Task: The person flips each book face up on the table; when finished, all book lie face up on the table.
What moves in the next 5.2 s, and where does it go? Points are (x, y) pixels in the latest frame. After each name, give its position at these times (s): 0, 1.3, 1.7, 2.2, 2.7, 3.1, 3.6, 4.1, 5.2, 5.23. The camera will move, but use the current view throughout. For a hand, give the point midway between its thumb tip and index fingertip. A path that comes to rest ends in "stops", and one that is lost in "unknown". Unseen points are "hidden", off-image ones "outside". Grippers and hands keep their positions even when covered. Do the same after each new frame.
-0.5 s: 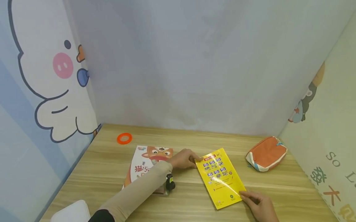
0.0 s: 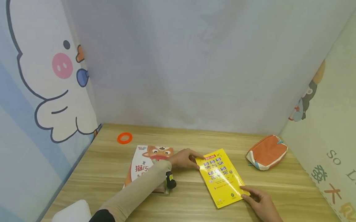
right hand: (234, 187) (235, 186) (235, 187) (235, 187) (235, 186) (236, 185) (239, 183) (242, 182) stops

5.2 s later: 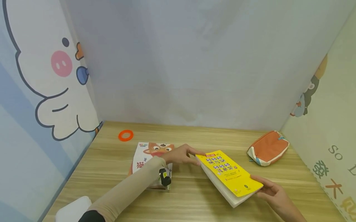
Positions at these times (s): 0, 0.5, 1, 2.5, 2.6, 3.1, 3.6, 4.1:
yellow paperback book: (229, 175) (229, 176) (231, 172) (229, 165) (229, 165) (229, 167) (228, 169) (227, 172)
left hand: (200, 157) (199, 156) (199, 156) (200, 154) (200, 154) (201, 150) (200, 152) (198, 156)
right hand: (245, 178) (245, 179) (247, 175) (249, 174) (249, 174) (250, 167) (249, 170) (248, 170)

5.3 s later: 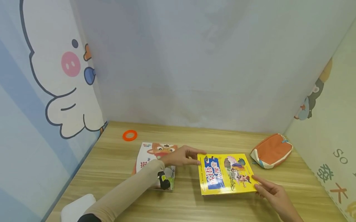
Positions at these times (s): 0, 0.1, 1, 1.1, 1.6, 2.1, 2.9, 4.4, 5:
yellow paperback book: (226, 174) (226, 174) (222, 177) (222, 178) (221, 178) (222, 179) (222, 179) (221, 178) (217, 175)
left hand: (200, 156) (200, 155) (199, 159) (199, 160) (199, 161) (199, 167) (203, 186) (197, 163) (196, 154)
right hand: (248, 175) (247, 175) (241, 180) (241, 181) (239, 182) (238, 185) (233, 172) (234, 180) (227, 190)

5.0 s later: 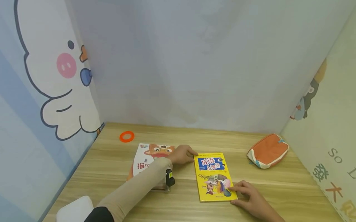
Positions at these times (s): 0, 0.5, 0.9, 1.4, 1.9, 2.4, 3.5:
yellow paperback book: (214, 176) (213, 174) (211, 170) (210, 171) (208, 170) (206, 170) (205, 170)
left hand: (193, 155) (192, 151) (191, 148) (189, 148) (187, 147) (186, 147) (184, 147)
right hand: (224, 190) (223, 188) (220, 185) (219, 185) (218, 185) (216, 184) (215, 184)

